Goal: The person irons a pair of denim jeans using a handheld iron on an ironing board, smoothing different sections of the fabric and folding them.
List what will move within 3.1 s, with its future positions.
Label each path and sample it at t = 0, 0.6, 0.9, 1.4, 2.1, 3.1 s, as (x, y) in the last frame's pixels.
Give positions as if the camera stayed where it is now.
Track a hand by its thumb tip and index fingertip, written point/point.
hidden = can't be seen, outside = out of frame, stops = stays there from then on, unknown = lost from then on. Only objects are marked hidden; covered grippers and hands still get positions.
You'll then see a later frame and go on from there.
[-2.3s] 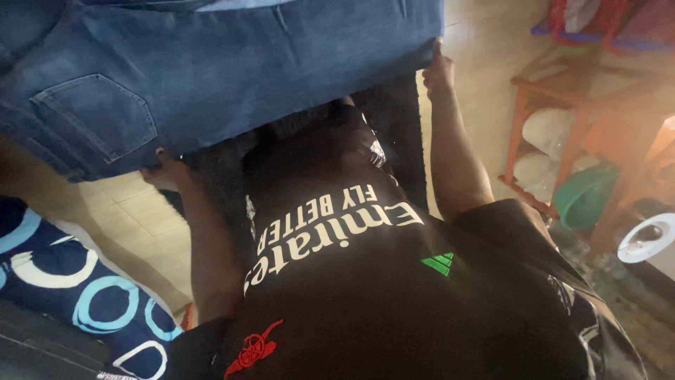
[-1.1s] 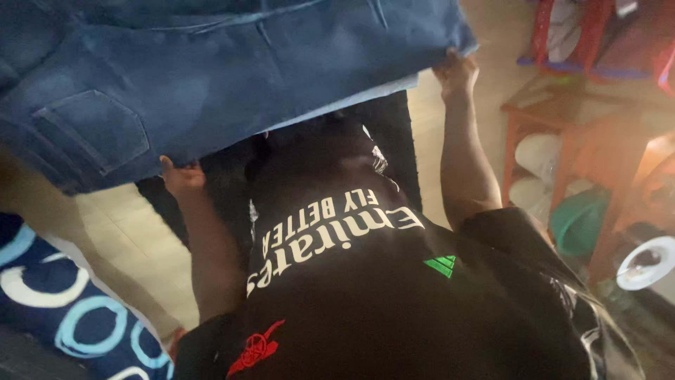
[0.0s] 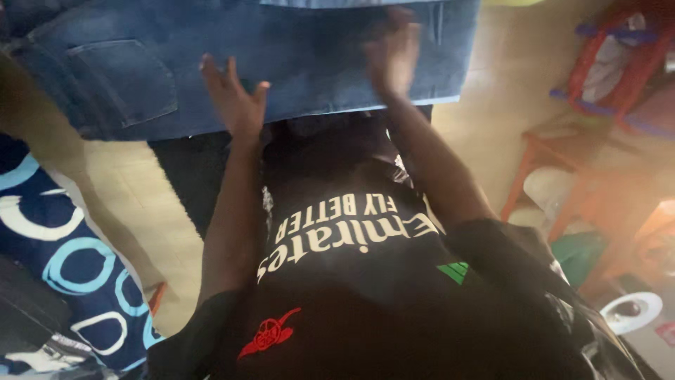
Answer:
blue denim jeans: (248, 61) (258, 42) (269, 50) (236, 48) (206, 48) (186, 44)
left hand: (264, 86)/(226, 63) (278, 97)/(225, 39) (273, 79)/(229, 42) (256, 115)/(231, 79) (76, 87)/(60, 83) (49, 65)/(29, 53)
right hand: (376, 47)/(388, 23) (455, 30)/(484, 13) (407, 69)/(437, 45) (332, 102)/(341, 72) (241, 104)/(244, 80) (219, 103)/(215, 76)

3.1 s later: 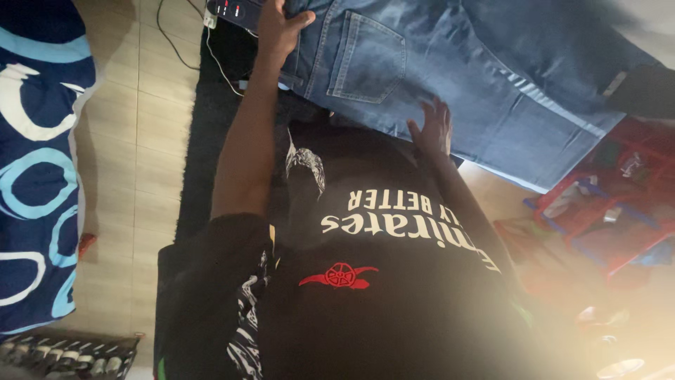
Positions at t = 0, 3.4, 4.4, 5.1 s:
blue denim jeans: (448, 74) (505, 64) (482, 85) (482, 85)
left hand: (315, 16)/outside (421, 40)/outside (431, 65)/(414, 8) (397, 68)/(389, 29)

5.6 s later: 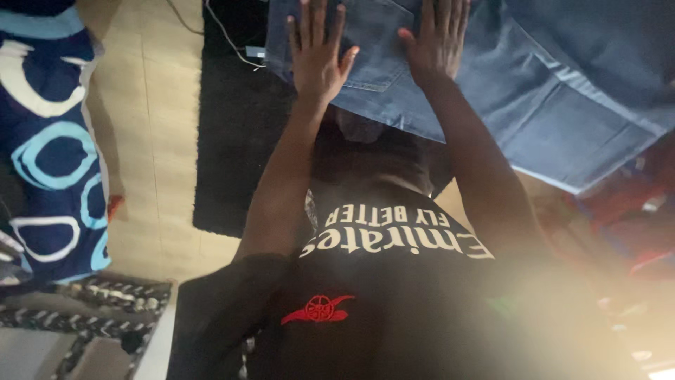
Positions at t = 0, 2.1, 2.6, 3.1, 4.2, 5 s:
left hand: (360, 45)/(342, 4) (412, 53)/outside (407, 54)/outside (408, 54)/outside (406, 136)/(402, 90) (317, 72)/(328, 42)
right hand: (397, 33)/outside (455, 83)/(495, 57) (493, 89)/(527, 80) unknown

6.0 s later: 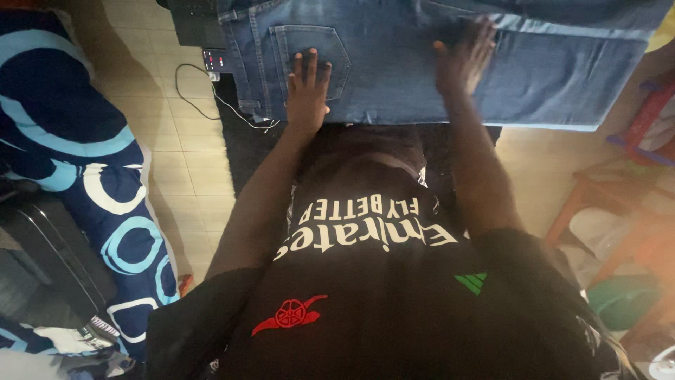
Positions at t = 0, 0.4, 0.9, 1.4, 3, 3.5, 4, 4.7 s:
left hand: (329, 110)/(329, 64) (333, 107)/(332, 61) (347, 92)/(350, 50) (379, 95)/(343, 36) (456, 105)/(439, 49) (427, 99)/(411, 62) (440, 123)/(437, 89) (379, 127)/(369, 100)
right hand: (433, 46)/(474, 18) (418, 58)/(451, 28) (422, 72)/(455, 39) (530, 50)/(579, 20) unknown

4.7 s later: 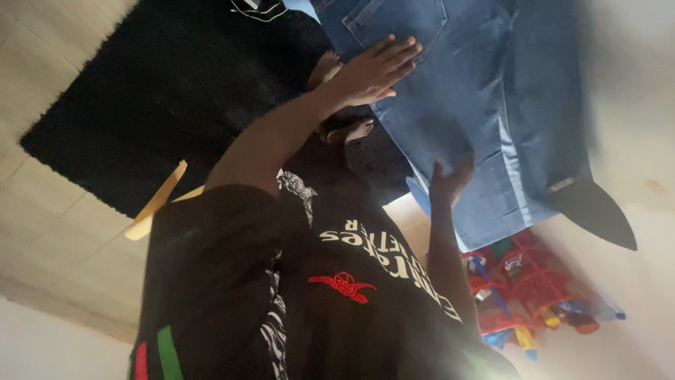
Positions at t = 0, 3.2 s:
left hand: (393, 100)/(415, 69) (397, 102)/(443, 27)

